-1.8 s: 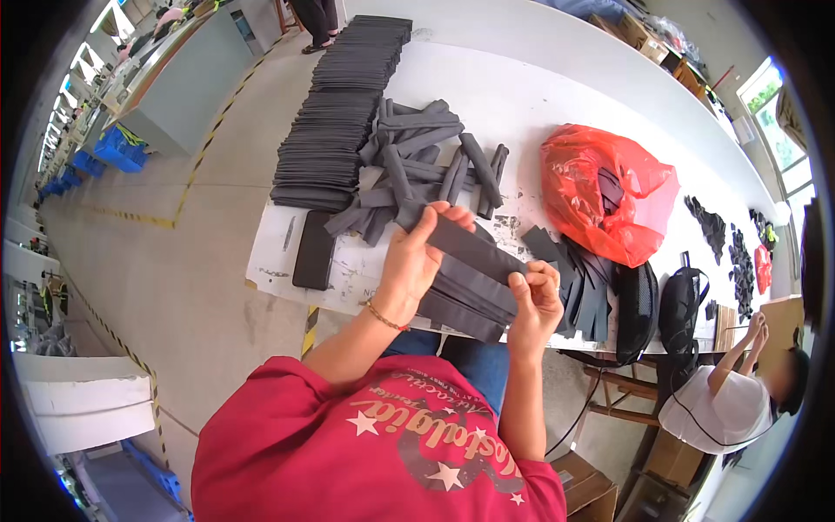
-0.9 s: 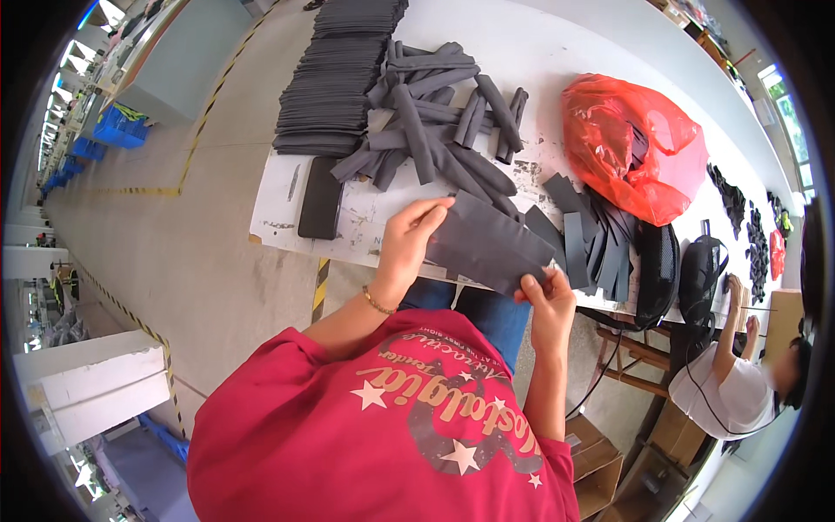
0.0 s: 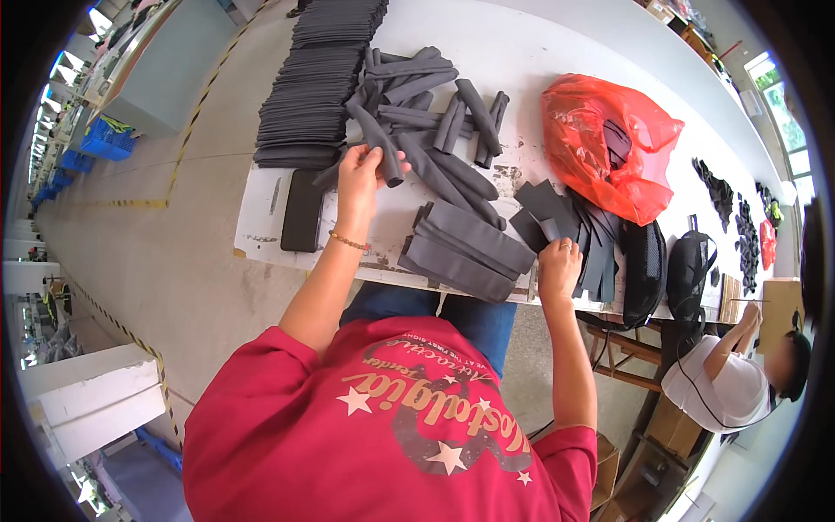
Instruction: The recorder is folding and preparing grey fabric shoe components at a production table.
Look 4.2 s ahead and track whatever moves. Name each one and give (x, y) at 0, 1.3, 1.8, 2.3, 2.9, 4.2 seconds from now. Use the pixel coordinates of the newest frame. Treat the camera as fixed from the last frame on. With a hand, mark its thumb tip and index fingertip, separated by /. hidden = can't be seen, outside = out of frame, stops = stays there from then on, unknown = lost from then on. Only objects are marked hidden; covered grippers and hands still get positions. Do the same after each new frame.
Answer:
grey fabric sleeve: (377, 144) (445, 166) (451, 172) (418, 132) (415, 158) (423, 170)
flat black insert strip: (551, 222) (520, 228) (517, 213) (488, 225) hidden hidden
left hand: (379, 148)/(386, 147) (456, 166)/(471, 158) (465, 180)/(478, 162) (491, 180)/(507, 177) (480, 190)/(505, 194) (446, 160)/(484, 153)
right hand: (554, 251)/(555, 249) (516, 241)/(525, 222) (526, 230)/(533, 210) (478, 232)/(503, 208) (477, 240)/(490, 229) (480, 217)/(494, 222)

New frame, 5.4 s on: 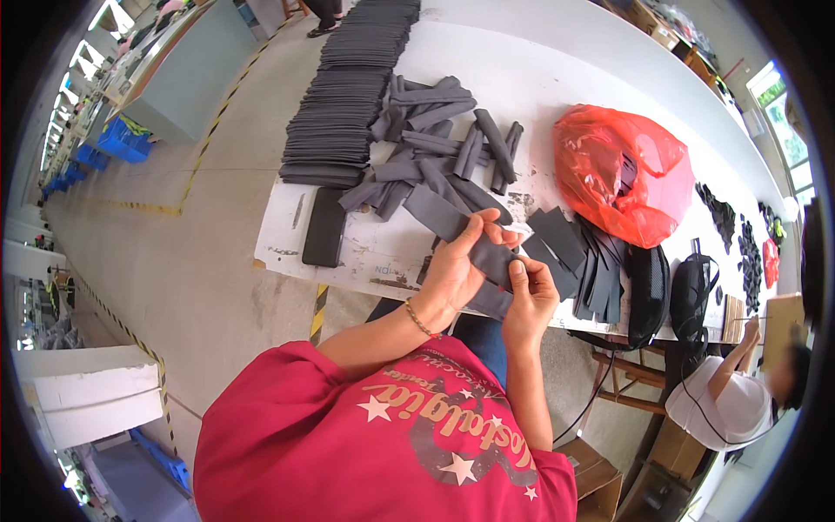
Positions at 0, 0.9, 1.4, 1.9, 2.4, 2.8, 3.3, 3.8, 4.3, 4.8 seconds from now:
grey fabric sleeve: (463, 235) (473, 286) stops
grey fabric sleeve: (440, 184) (440, 184) (451, 177) (453, 187) (475, 192) (492, 203) (484, 194) (474, 199) stops
flat black insert strip: (558, 238) (558, 238) (558, 238) (559, 224) (560, 242) (557, 258) (555, 259) (553, 261) (541, 263) (532, 247)
left hand: (472, 216)/(494, 213) (446, 237)/(436, 225) (441, 180)/(438, 180) (442, 175)/(444, 164) (466, 195)/(476, 187) (489, 213)/(492, 195) (485, 193)/(491, 195) (488, 220)/(498, 191) (485, 197)/(490, 198) (487, 205)/(495, 201)
right hand: (517, 262)/(514, 260) (525, 302)/(536, 303) (551, 244)/(559, 233) (569, 239)/(570, 233) (544, 268)/(563, 267) (534, 277)/(558, 248) (533, 286)/(550, 254) (531, 285)/(551, 252) (528, 286)/(539, 256) (527, 269)/(532, 243)

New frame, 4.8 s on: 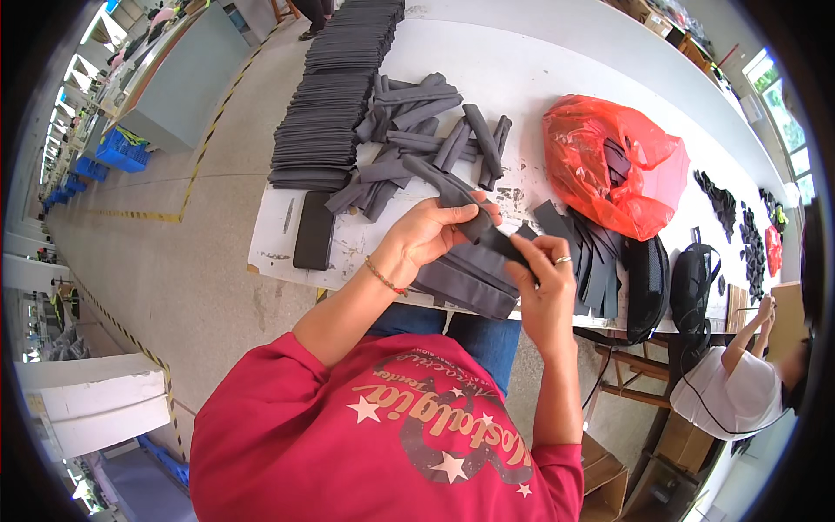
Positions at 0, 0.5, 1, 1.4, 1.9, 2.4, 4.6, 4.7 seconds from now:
grey fabric sleeve: (450, 194) (449, 191) (454, 192) (435, 183) (434, 189) (439, 192) (470, 291) (470, 291)
flat black insert strip: (506, 245) (509, 240) (521, 247) (493, 268) hidden hidden hidden hidden
left hand: (472, 203)/(481, 198) (471, 196)/(484, 196) (484, 211)/(495, 196) (480, 194)/(499, 207) (486, 214)/(509, 221) (465, 181)/(493, 187) (450, 187)/(440, 199) (454, 186)/(442, 199)
right hand: (514, 267)/(519, 240) (523, 266)/(528, 238) (520, 260)/(525, 230) (491, 274)/(506, 254) (484, 263)/(494, 254) (508, 259)/(515, 252) (547, 271)/(555, 264) (544, 267)/(552, 258)

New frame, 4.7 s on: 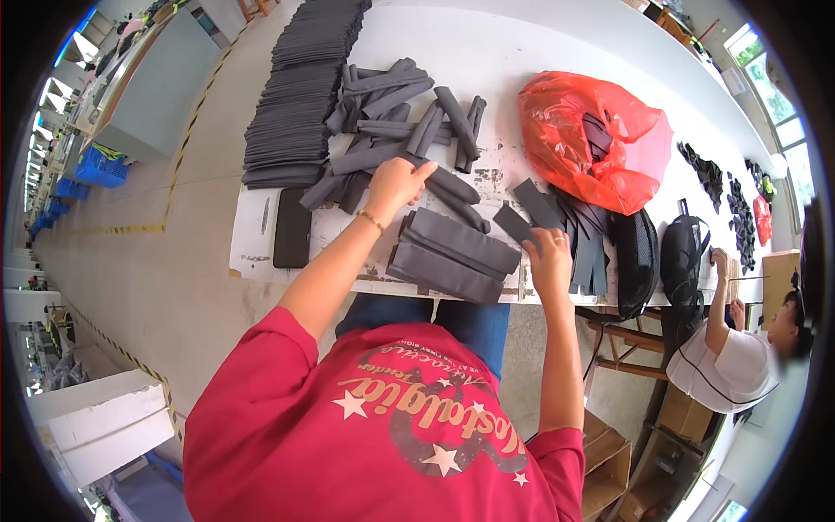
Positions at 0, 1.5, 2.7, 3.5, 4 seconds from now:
grey fabric sleeve: (444, 177) (431, 161) (441, 162) (448, 167) (447, 169)
flat black insert strip: (539, 207) (550, 221) (492, 215) (506, 216) (504, 234)
left hand: (430, 171)/(419, 185) (441, 159)/(450, 154) (459, 167)/(460, 156) (470, 173)/(467, 161) (491, 191)/(476, 158)
right hand: (529, 247)/(537, 237) (544, 237)/(563, 239) (506, 229)/(511, 211) (517, 228)/(517, 211) (493, 229)/(511, 205)

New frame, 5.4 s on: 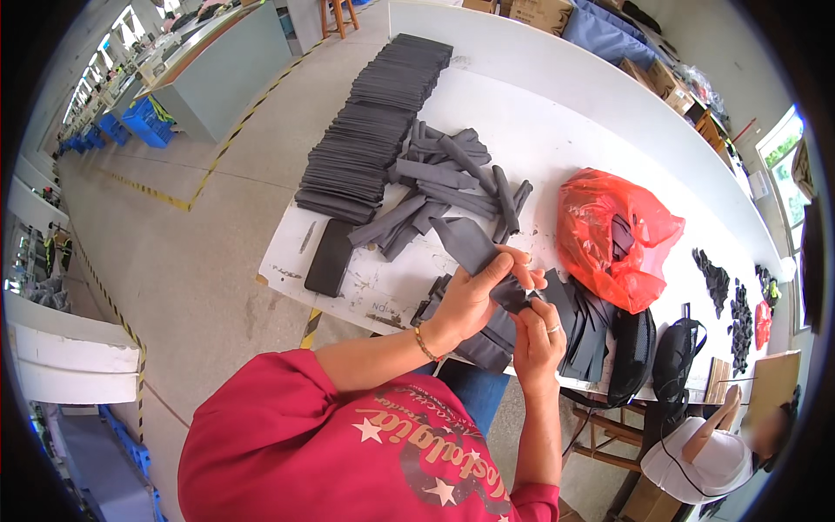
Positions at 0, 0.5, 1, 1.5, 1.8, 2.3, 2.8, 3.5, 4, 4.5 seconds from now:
grey fabric sleeve: (479, 258) (475, 258) (473, 252) (472, 256) (462, 242) (482, 281) (470, 335) stops
grey fabric sleeve: hidden hidden hidden hidden hidden hidden (481, 263) (486, 226) (477, 237) (480, 240)
flat black insert strip: (544, 317) (544, 317) (544, 317) (544, 317) (544, 317) (544, 317) (544, 317) (539, 308) (583, 304) (534, 313)
left hand: (505, 255)/(523, 260) (496, 255)/(514, 260) (492, 250)/(513, 255) (493, 252)/(513, 257) (469, 221)/(492, 221) (448, 227)/(465, 230) (450, 301)/(444, 292) (479, 224)/(479, 227) (474, 236)/(479, 232) (482, 234)/(493, 239)
right hand: (516, 317)/(523, 312) (506, 310)/(511, 304) (501, 308)/(507, 304) (497, 312)/(507, 310) (524, 305)/(529, 302) (520, 309)/(528, 316) (507, 351)/(514, 351) (536, 330)/(539, 323) (576, 317)/(580, 316) (521, 328)/(541, 301)

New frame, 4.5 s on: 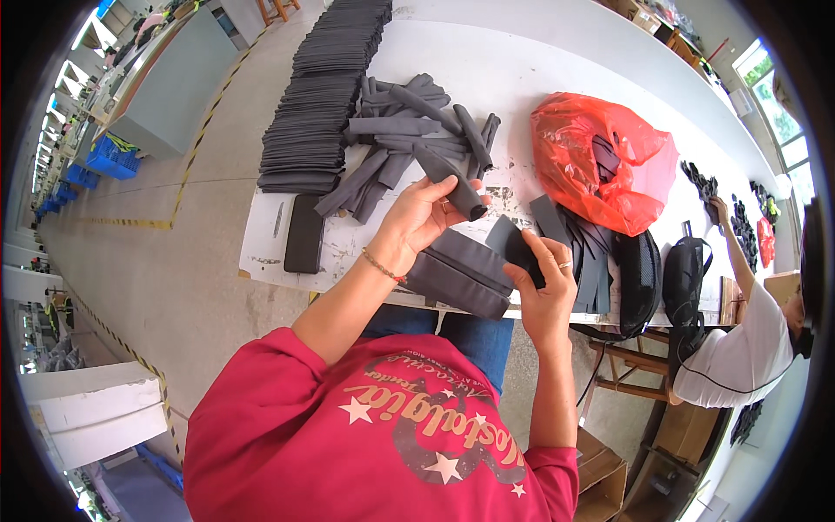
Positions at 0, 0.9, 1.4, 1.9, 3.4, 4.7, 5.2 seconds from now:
grey fabric sleeve: (449, 181) (425, 182) (421, 185) (439, 196) (423, 195) (450, 255) (453, 264)
flat black insert strip: (517, 249) (487, 248) (488, 249) (503, 250) hidden hidden hidden
left hand: (451, 175)/(464, 178) (481, 201)/(491, 182) (468, 194)/(488, 201) (453, 179)/(478, 175) (437, 182)/(470, 174) (466, 282)/(469, 299) (466, 291)/(466, 310)
right hand: (511, 268)/(527, 235) (481, 254)/(501, 220) (481, 266)/(494, 250) (494, 264)/(503, 255) (514, 244)/(515, 228) (559, 210)/(570, 177) (505, 238)/(509, 217)

